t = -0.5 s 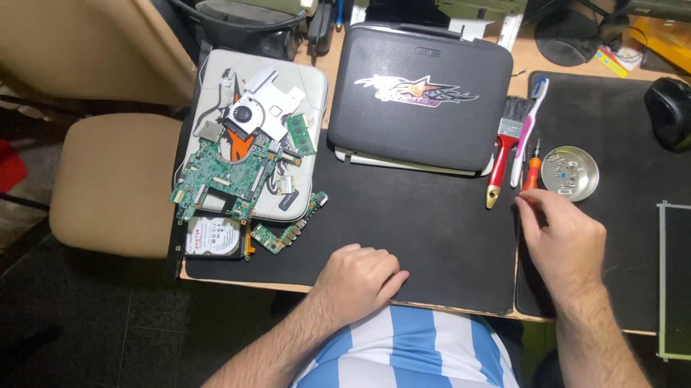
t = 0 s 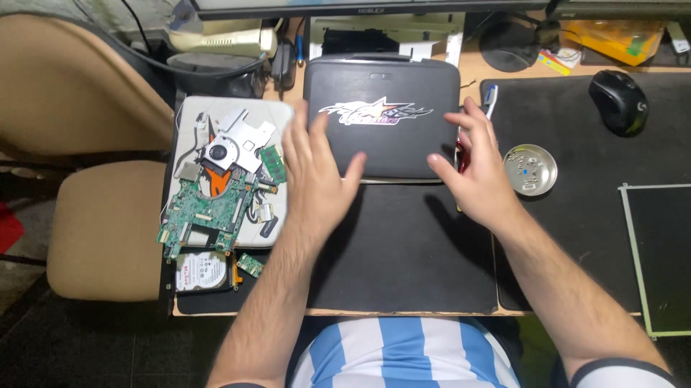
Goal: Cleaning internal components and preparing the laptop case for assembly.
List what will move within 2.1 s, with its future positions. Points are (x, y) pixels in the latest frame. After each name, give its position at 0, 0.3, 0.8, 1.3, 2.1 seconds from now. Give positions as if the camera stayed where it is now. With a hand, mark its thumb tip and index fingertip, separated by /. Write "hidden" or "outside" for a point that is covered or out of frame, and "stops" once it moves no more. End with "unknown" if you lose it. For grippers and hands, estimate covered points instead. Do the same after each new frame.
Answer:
black laptop lid with star sticker: (380, 117) (382, 118) (383, 142) (396, 264) (398, 263)
left hand: (360, 158)/(328, 118) (355, 137)/(311, 92) (349, 163)/(312, 131) (355, 291)/(330, 261) (337, 330)/(337, 268)
right hand: (432, 160)/(447, 121) (430, 150)/(450, 115) (450, 184)/(472, 146) (481, 319)/(484, 299) (460, 330)/(480, 273)

